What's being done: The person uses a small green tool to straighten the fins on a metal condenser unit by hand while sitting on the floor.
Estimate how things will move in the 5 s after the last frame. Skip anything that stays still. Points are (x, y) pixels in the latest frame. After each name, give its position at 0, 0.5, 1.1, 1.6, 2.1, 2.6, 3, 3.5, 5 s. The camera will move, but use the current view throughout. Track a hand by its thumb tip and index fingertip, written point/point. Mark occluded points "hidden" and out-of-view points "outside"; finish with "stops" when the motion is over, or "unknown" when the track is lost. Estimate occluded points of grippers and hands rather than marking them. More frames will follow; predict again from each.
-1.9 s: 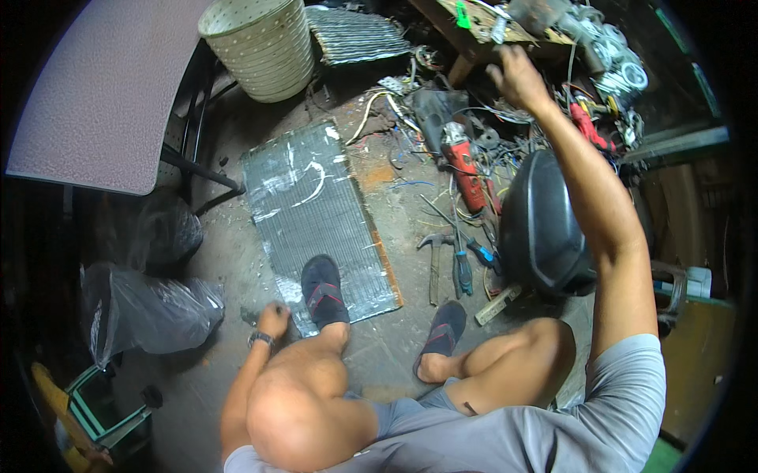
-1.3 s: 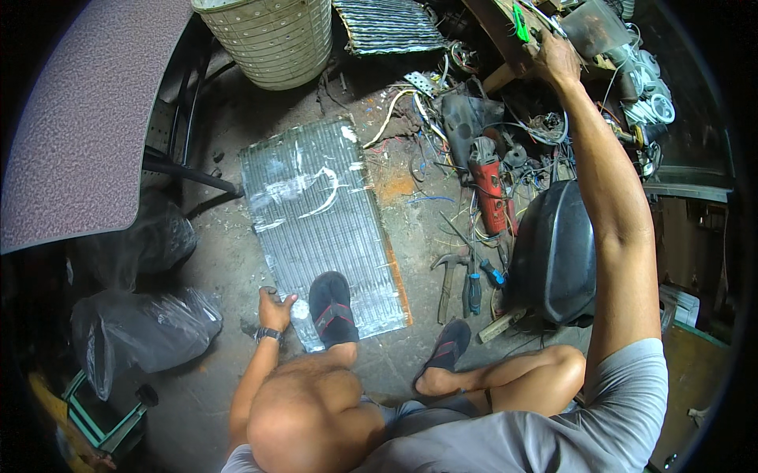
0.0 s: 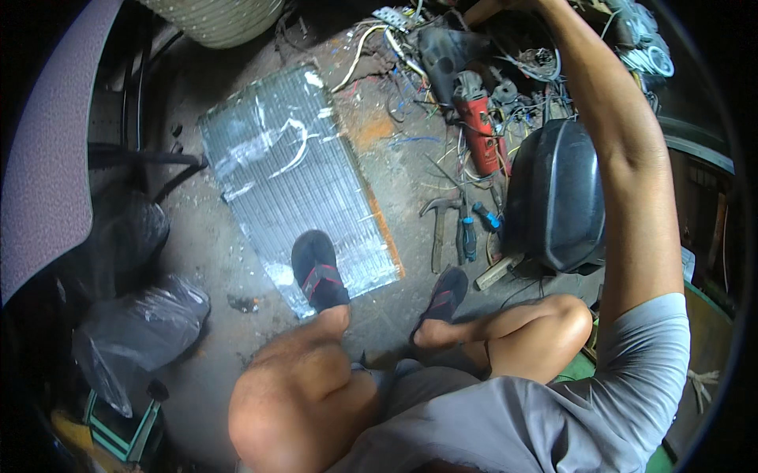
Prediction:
green utility knife: hidden hidden (366, 151) (331, 93) (323, 84) (321, 85) (316, 83) (312, 83) (319, 97)
left hand: (312, 365)/(297, 358) (322, 393)/(313, 386) (281, 229)/(282, 213) (304, 118)/(304, 99) (309, 100)/(313, 81) (310, 97)/(313, 79) (306, 95)/(310, 76) (302, 91)/(307, 72) (308, 109)/(313, 86)
right hand: outside outside (372, 165)/(370, 165) (330, 107)/(343, 105) (322, 92)/(332, 93) (320, 101)/(332, 95) (310, 100)/(326, 92) (306, 95)/(323, 90) (315, 114)/(329, 107)

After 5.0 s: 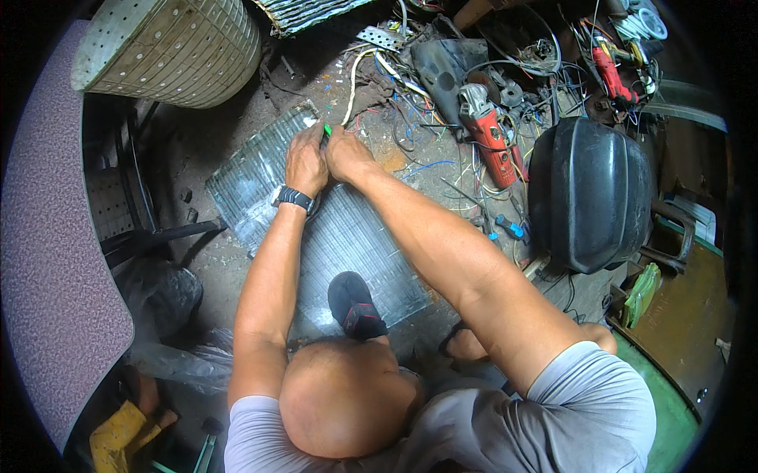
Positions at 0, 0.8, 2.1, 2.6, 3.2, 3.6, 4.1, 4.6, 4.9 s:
green utility knife: (328, 130) (340, 147) (355, 173) (362, 186) (371, 198) (376, 205) (383, 219) (389, 227) (393, 229)
left hand: (320, 147)/(320, 121) (333, 166)/(332, 139) (349, 194)/(346, 164) (356, 207)/(354, 177) (364, 219)/(364, 190) (368, 228)/(370, 197) (372, 241)/(377, 209) (378, 247)/(382, 217) (381, 250)/(387, 220)
right hand: (329, 150)/(341, 138) (342, 167)/(352, 155) (359, 193)/(366, 180) (368, 206)/(374, 192) (378, 217)/(383, 205) (385, 221)/(388, 214) (392, 233)/(395, 225) (397, 241)/(399, 233) (401, 246)/(402, 238)

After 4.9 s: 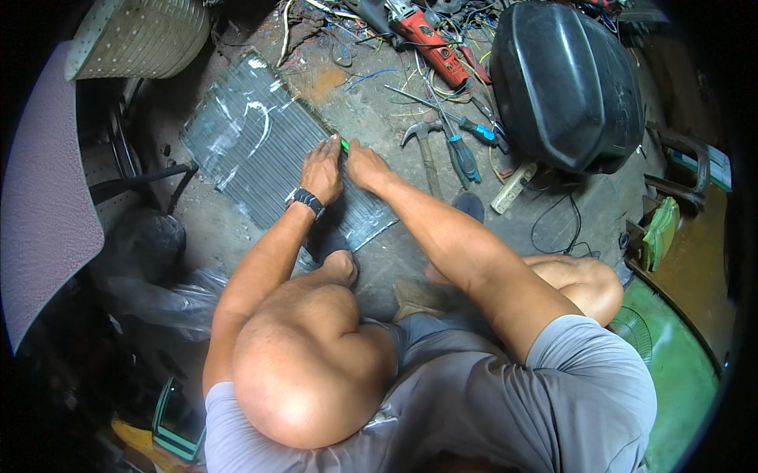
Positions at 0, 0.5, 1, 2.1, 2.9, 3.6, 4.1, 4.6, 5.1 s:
green utility knife: (345, 144) (341, 143) (340, 144) (360, 162) (368, 175) (381, 187) (388, 195) (395, 204) (405, 215)
left hand: (333, 165)/(334, 135) (326, 149)/(313, 145) (345, 140)/(342, 145) (366, 161)/(361, 164) (371, 172)/(366, 177) (388, 188)/(380, 190) (394, 195)/(387, 197) (402, 204)/(392, 206) (413, 214)/(400, 218)
right hand: (353, 159)/(357, 153) (352, 158)/(355, 151) (354, 167)/(359, 158) (374, 189)/(377, 176) (381, 199)/(384, 189) (393, 216)/(399, 201) (401, 222)/(405, 209) (411, 226)/(412, 218) (420, 237)/(420, 226)

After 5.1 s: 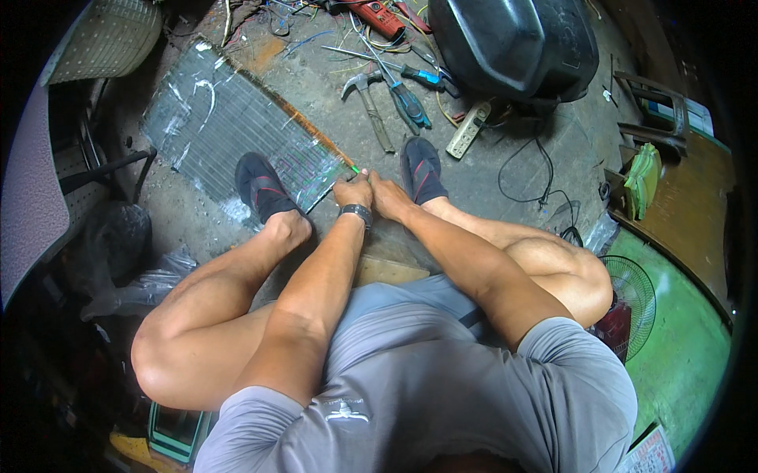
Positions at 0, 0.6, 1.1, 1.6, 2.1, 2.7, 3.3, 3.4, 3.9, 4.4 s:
green utility knife: (356, 170) (360, 177) (366, 144) (226, 85) (201, 47) (204, 45) (212, 46) stops
left hand: (364, 168)/(353, 175) (368, 177)/(353, 182) (371, 140)/(348, 146) (220, 83)/(223, 87) (202, 47)/(199, 51) (197, 48)/(188, 43) (200, 50)/(192, 40) (203, 50)/(197, 40) (198, 58)/(183, 53) (186, 73)/(171, 67)
right hand: (375, 192)/(374, 181) (378, 199)/(379, 186) (368, 163)/(374, 152) (224, 99)/(237, 91) (202, 58)/(213, 54) (204, 56)/(217, 49) (212, 57)/(225, 53) stops

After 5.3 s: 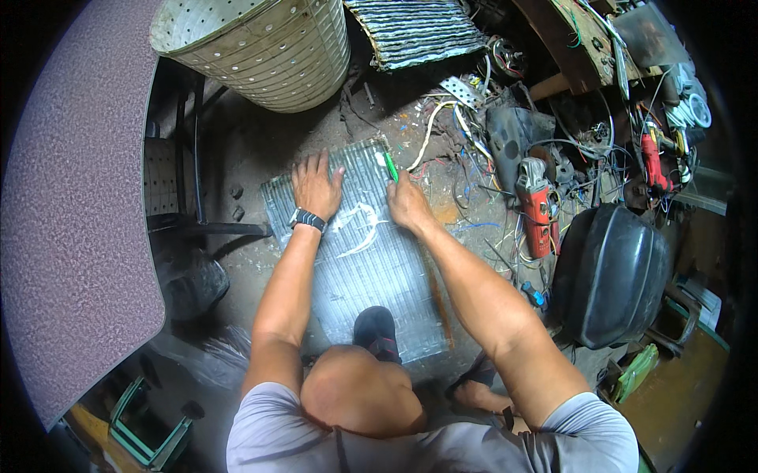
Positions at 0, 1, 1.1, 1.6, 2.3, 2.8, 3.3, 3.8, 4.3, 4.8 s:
green utility knife: (392, 169) (390, 170) (393, 167) (392, 169) (396, 169) (395, 169) (379, 161) (385, 155) stops
left hand: (339, 169)/(322, 149) (331, 174)/(311, 155) (336, 175)/(316, 155) (301, 189)/(284, 170) (316, 184)/(298, 165) (293, 193)/(273, 177) (359, 175)/(346, 157) (385, 158)/(375, 147) stops
right hand: (390, 185)/(401, 181) (390, 184)/(400, 179) (392, 185)/(401, 180) (392, 184)/(403, 176) (396, 183)/(405, 177) (394, 184)/(404, 178) (379, 181)/(390, 177) (382, 171)/(395, 171) (385, 177)/(395, 170) (386, 181)/(396, 172)

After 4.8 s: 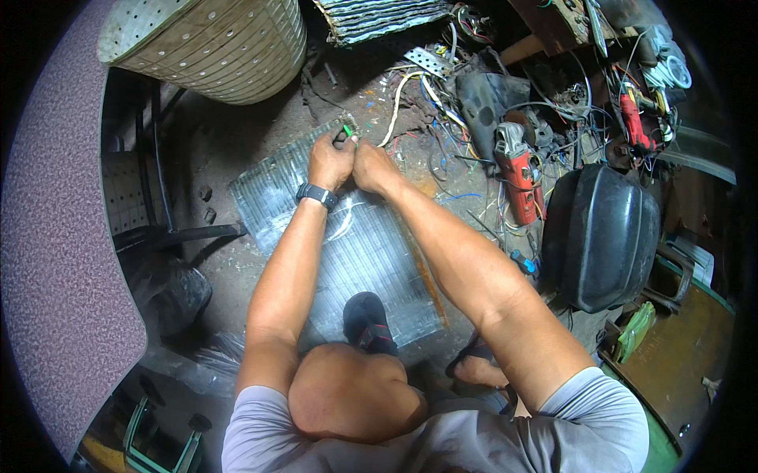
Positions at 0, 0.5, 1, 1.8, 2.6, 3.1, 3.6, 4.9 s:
green utility knife: (349, 134) (350, 136) (351, 142) (361, 161) (366, 175) (372, 179) (373, 185) (381, 206)
left hand: (354, 138)/(342, 131) (354, 137)/(343, 135) (355, 143)/(344, 140) (363, 161)/(351, 155) (370, 176)/(358, 168) (376, 181)/(362, 173) (377, 186)/(363, 180) (383, 207)/(371, 200)
right hand: (356, 162)/(366, 151) (357, 163)/(366, 154) (357, 171)/(366, 160) (365, 188)/(373, 178) (369, 200)/(376, 190) (376, 207)/(383, 196) (381, 210)/(385, 201) (388, 231)/(392, 218)

